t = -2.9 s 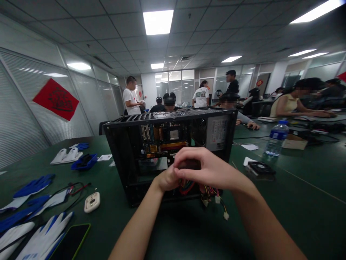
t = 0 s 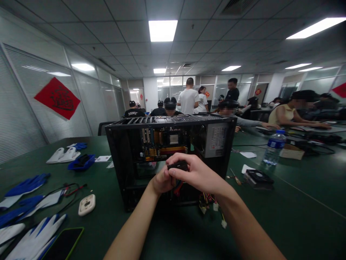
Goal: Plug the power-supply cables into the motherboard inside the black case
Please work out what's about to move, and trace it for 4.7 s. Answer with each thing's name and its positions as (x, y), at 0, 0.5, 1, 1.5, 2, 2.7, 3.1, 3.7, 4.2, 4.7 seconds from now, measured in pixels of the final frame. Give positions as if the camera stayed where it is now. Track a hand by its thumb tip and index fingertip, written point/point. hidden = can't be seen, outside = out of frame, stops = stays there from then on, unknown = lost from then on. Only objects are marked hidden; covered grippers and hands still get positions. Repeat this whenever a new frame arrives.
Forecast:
multicolored power-supply cable bundle with black connector: (178, 169) (179, 169) (178, 171) (182, 170) (184, 167) (188, 168) stops
right hand: (168, 173)/(167, 170) (169, 169)/(169, 168) (167, 168)/(170, 167) (173, 159)/(177, 161) (181, 151)/(184, 155) (183, 150)/(186, 157) (195, 139)/(188, 155) (194, 140)/(187, 156) (193, 139)/(187, 156) (196, 139)/(188, 156)

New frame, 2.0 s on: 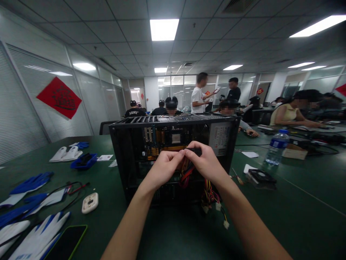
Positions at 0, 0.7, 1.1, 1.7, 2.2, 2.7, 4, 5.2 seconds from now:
multicolored power-supply cable bundle with black connector: (188, 166) (191, 167) (193, 165) (192, 167) (193, 166) (194, 167) (183, 163) (178, 168)
left hand: (188, 152)/(182, 169) (193, 160)/(188, 172) (194, 158)/(189, 173) (193, 160)/(188, 175) (193, 161)/(189, 174) (196, 160)/(190, 174) (183, 152)/(179, 165) (174, 165)/(173, 168)
right hand: (185, 150)/(187, 154) (187, 149)/(190, 156) (199, 138)/(191, 154) (198, 139)/(191, 155) (197, 138)/(190, 155) (201, 138)/(191, 155) (182, 149)/(186, 158) (179, 162)/(182, 168)

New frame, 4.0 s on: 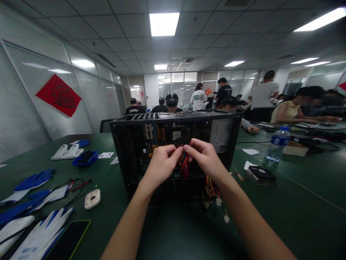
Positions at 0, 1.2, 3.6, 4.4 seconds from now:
multicolored power-supply cable bundle with black connector: (184, 159) (179, 165) stops
left hand: (184, 148)/(180, 162) (175, 162)/(173, 165) (175, 159)/(174, 164) (173, 158)/(172, 162)
right hand: (183, 145)/(187, 154) (180, 159)/(183, 165) (177, 156)/(175, 159) (176, 156)/(174, 160)

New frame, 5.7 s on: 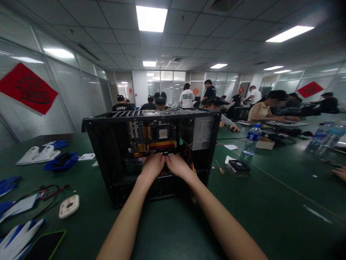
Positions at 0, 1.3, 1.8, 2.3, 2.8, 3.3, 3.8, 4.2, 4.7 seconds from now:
left hand: (163, 157)/(162, 162) (167, 157)/(166, 165) (162, 153)/(162, 154) (165, 155)/(166, 165) (160, 159)/(160, 161) (160, 160)/(157, 163) (161, 158)/(159, 162) stops
right hand: (166, 157)/(167, 164) (164, 151)/(164, 162) (168, 146)/(164, 157) (169, 146)/(165, 157) (167, 151)/(167, 161) (166, 153)/(166, 165) (165, 154)/(164, 163) (164, 155)/(167, 164) (167, 158)/(166, 161)

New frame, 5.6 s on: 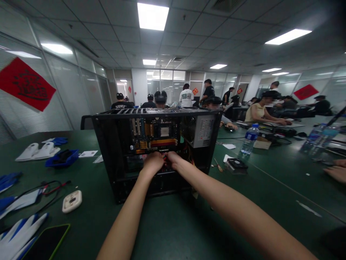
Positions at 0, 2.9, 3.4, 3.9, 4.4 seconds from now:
left hand: (162, 157)/(162, 161) (161, 157)/(162, 160) (160, 157)/(161, 160) (161, 156)/(161, 160) (161, 153)/(158, 155)
right hand: (165, 155)/(162, 155) (162, 152)/(160, 154) (161, 152)/(161, 154) (159, 150)/(161, 153) (162, 152)/(165, 158)

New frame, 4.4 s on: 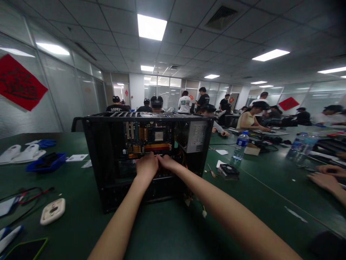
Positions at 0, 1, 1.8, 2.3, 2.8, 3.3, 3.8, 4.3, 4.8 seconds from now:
multicolored power-supply cable bundle with black connector: (159, 164) (158, 161) (159, 160) (160, 160) (160, 161) (160, 164) (158, 159) (161, 152) (168, 161)
left hand: (155, 158)/(152, 160) (155, 162)/(156, 163) (155, 163)/(158, 163) (156, 163)/(160, 164) (155, 164)/(156, 166) (155, 169)/(157, 168) (161, 161)/(159, 159) (159, 158)/(150, 161) (168, 158)/(156, 169)
right hand: (156, 157)/(158, 163) (157, 161)/(158, 169) (157, 160)/(158, 169) (158, 161)/(158, 170) (157, 161)/(157, 170) (160, 169)/(160, 171) (159, 153)/(157, 156) (165, 156)/(162, 147) (154, 188)/(161, 186)

